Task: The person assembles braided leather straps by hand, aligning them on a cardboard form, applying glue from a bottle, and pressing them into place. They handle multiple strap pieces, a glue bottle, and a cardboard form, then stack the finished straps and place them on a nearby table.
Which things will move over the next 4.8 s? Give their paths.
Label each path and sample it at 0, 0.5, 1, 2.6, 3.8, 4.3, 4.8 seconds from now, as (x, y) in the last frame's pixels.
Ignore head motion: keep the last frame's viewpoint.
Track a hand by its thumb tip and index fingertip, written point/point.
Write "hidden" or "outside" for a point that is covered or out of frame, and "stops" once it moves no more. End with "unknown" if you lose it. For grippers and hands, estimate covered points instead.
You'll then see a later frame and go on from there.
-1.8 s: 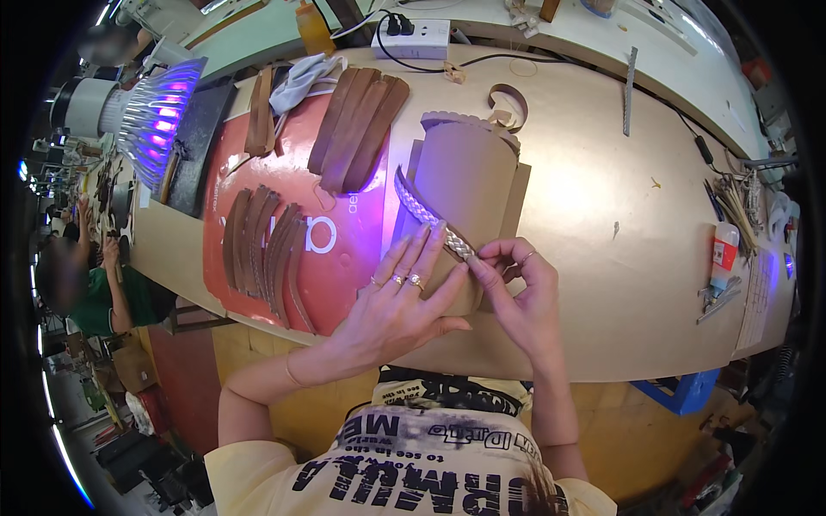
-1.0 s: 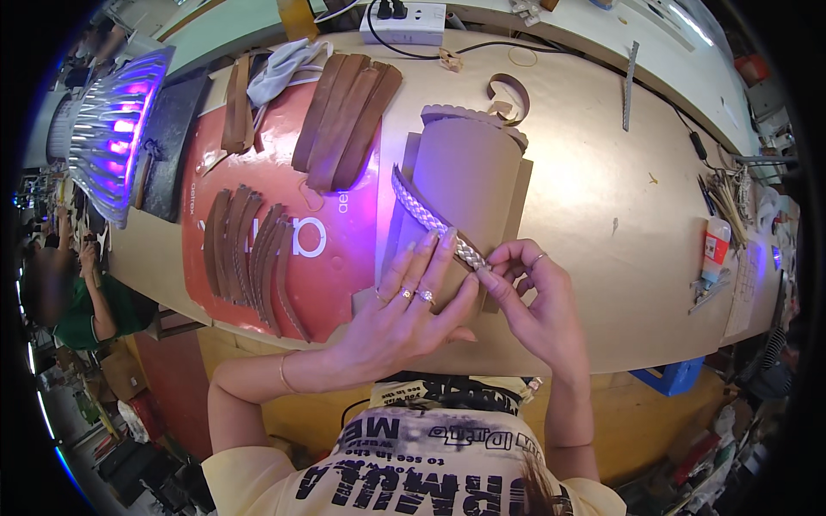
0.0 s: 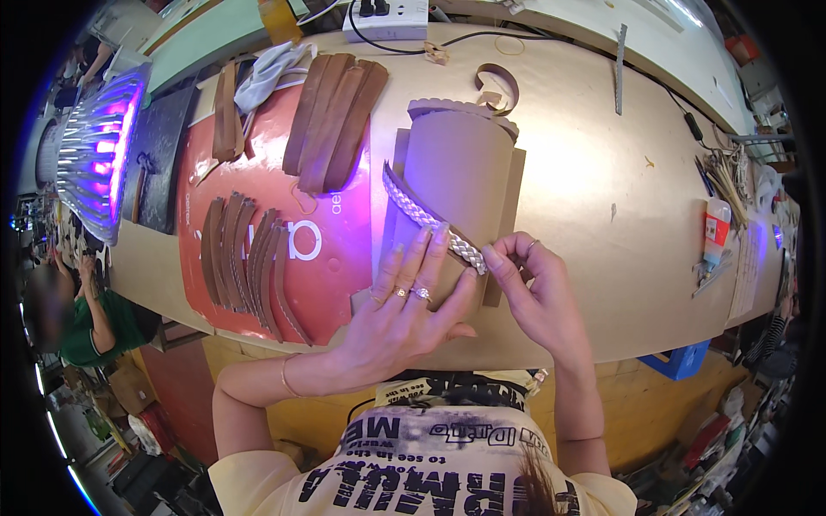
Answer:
brown leather strap with silver braid: (430, 223) (427, 229) (417, 239) (414, 241) (412, 219) (414, 210) (433, 218)
left hand: (463, 328)/(462, 274) (461, 326)/(457, 271) (452, 332)/(452, 276) (458, 334)/(453, 282) (472, 245)/(462, 241) (472, 232)/(460, 233) (427, 264)/(466, 225)
right hand: (487, 256)/(489, 268) (486, 271)/(482, 275) (474, 277)/(473, 283) (470, 283)/(480, 280) (493, 264)/(506, 255) (488, 268)/(502, 264) (497, 258)/(499, 265)

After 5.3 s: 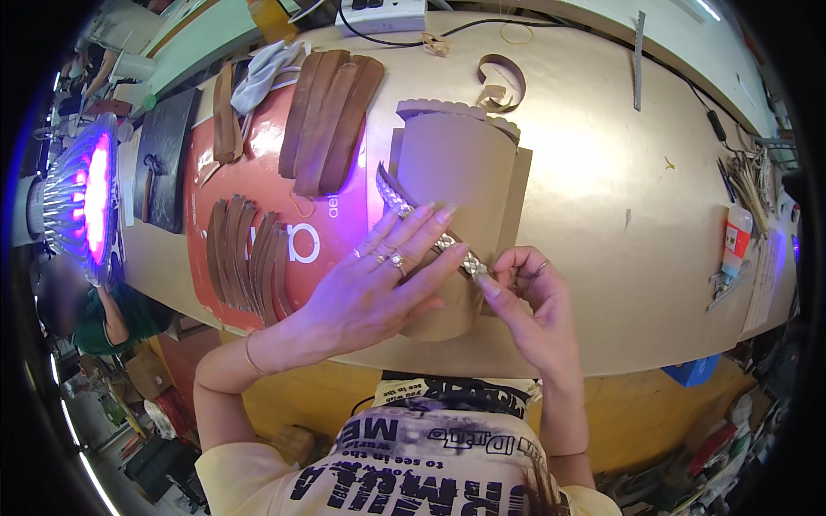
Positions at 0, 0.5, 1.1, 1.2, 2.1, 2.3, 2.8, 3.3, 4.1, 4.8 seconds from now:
brown leather strap with silver braid: (426, 228) (419, 225) (429, 224) (433, 222) (465, 311) (331, 313) (298, 245) (450, 240) (419, 246) (439, 244)
left hand: (431, 303)/(461, 245) (420, 297)/(458, 245) (420, 279)/(457, 237) (421, 276)/(456, 232) (445, 333)/(470, 291) (342, 305)/(338, 267) (310, 256)/(292, 232) (431, 265)/(436, 239) (448, 322)/(438, 221) (459, 321)/(410, 202)
right hand: (486, 277)/(488, 274) (472, 272)/(470, 281) (492, 246)/(493, 259) (501, 242)/(493, 249) (528, 337)/(546, 332) (523, 294)/(518, 271) (545, 291)/(545, 281) (601, 287)/(616, 266) (414, 343)/(445, 265) (434, 349)/(462, 297)

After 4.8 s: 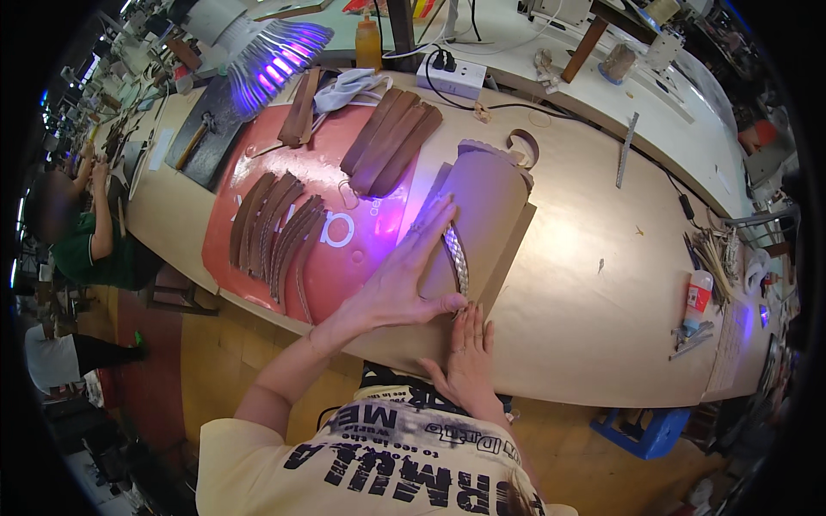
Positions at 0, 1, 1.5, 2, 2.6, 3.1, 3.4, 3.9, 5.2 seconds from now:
brown leather strap with silver braid: (456, 253) (454, 233) (469, 220) (461, 220) (307, 261) (309, 254) (301, 240) hidden hidden
bunch of curved brown braided straps: (274, 230) (274, 230) (274, 230) (274, 230) (274, 230) (274, 230) (273, 222) (267, 213) (260, 214)
left hand: (468, 304)/(451, 207) (443, 282)/(420, 219) (445, 270)/(409, 205) (481, 251)/(489, 209) (323, 264)/(313, 253) (313, 259)/(298, 253) (309, 249)/(280, 231) (283, 231)/(245, 206) unknown
right hand: (421, 360)/(458, 311) (429, 280)/(493, 231) (518, 258)/(530, 243) (496, 236)/(502, 211) (507, 267)/(516, 238) (520, 296)/(529, 274) (536, 301)/(546, 282) (555, 300)/(565, 283) (684, 359)/(685, 358)

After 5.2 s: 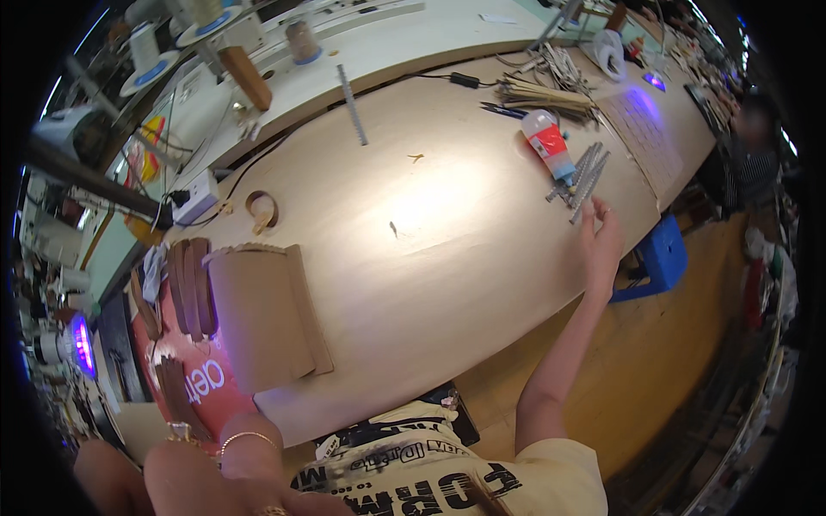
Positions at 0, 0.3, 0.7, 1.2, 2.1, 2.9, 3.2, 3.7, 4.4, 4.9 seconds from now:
silver braided strip: (351, 104) (351, 104) (351, 104) (333, 114) (207, 300) (226, 303) (249, 315) (211, 261) (320, 297) (299, 303)
grey backing strip: hidden hidden hidden hidden hidden hidden hidden (380, 212) (393, 18) (354, 65)
right hand: (591, 207)/(595, 202) (607, 190)/(598, 159) (486, 138)/(489, 120) (330, 124)/(341, 126) (240, 295)/(234, 276) (251, 299)/(247, 288) (259, 285)/(255, 284) (478, 209)/(457, 194) (388, 58)/(382, 47) (331, 109)/(329, 98)

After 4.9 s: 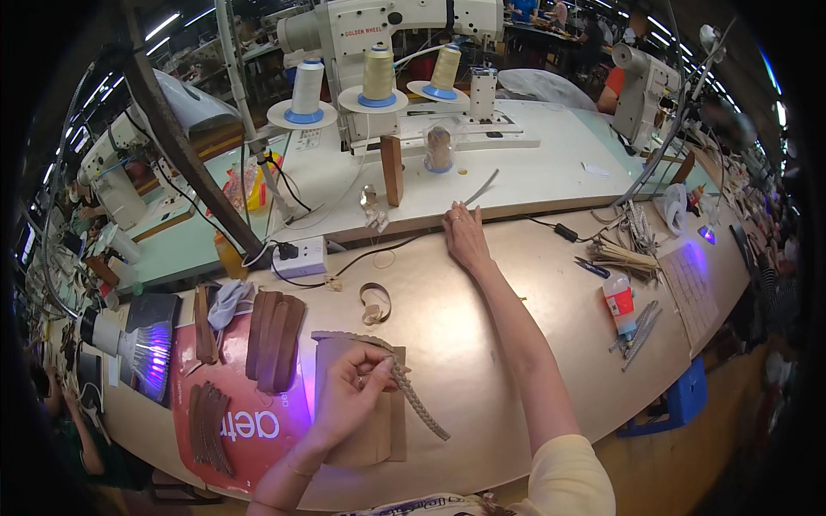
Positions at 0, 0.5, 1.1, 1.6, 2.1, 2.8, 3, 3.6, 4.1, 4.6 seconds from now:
silver braided strip: (416, 402) (444, 393) stops
bundle of thin tan strips: (626, 259) (626, 259) (623, 259) (621, 252) (564, 251) (554, 253) (547, 254) stops
thin grey adhesive strip: hidden hidden hidden hidden hidden (539, 356) (499, 386) (426, 404) (425, 405) (432, 401)
left hand: (389, 361)/(393, 359) (447, 349)/(445, 333) (585, 510)/(633, 482) outside/(630, 499) (508, 291)/(524, 260) (509, 298)/(519, 273) (480, 331)/(483, 322) (418, 407)/(419, 390) (422, 418)/(422, 411) (428, 419)/(432, 412)
right hand: (449, 224)/(449, 213) (538, 226)/(539, 222) (604, 244)/(607, 237) (605, 231)/(608, 229) (557, 233)/(557, 229) (581, 332)/(586, 314) (565, 346)/(575, 313) (422, 390)/(437, 342) (438, 418)/(431, 411) (446, 418)/(439, 414)

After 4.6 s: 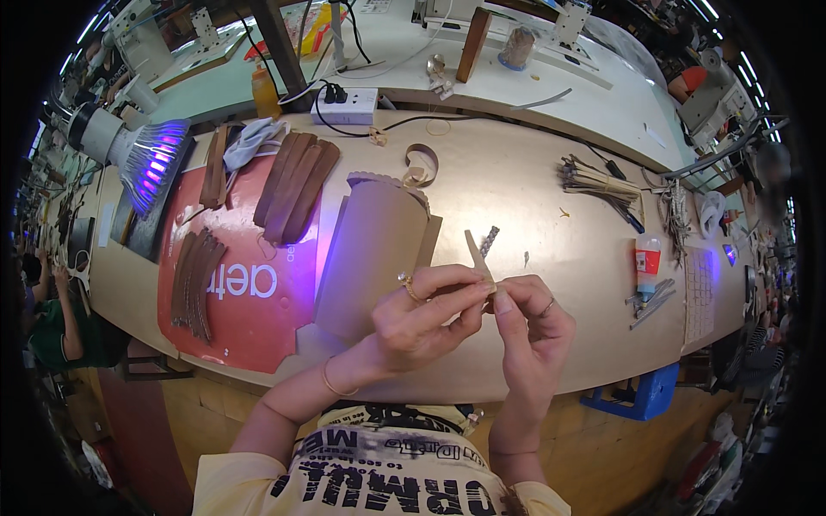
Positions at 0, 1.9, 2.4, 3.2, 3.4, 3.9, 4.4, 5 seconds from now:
silver braided strip: (485, 248) (485, 248) (485, 248) (493, 302) (489, 347) (485, 322) (491, 319) (481, 312)
thin grey adhesive strip: (485, 273) (512, 301) (630, 408) (568, 380) (559, 379) (529, 363) (507, 336) (469, 315)
tan backing paper strip: hidden (476, 261) (439, 169) (443, 185) stops
left hand: (472, 296)/(487, 284) (465, 244)/(474, 245) (419, 128)/(418, 132) (476, 315)/(498, 280) (493, 310)/(487, 280) (461, 349)/(461, 304) (486, 377)/(485, 332) (462, 373)/(455, 330)
right hand: (496, 298)/(489, 290) (537, 331)/(530, 329) (666, 442)/(666, 437) (574, 345)/(583, 326) (565, 344)/(572, 326) (530, 356)/(527, 349) (503, 332)/(504, 328) (467, 312)/(470, 306)

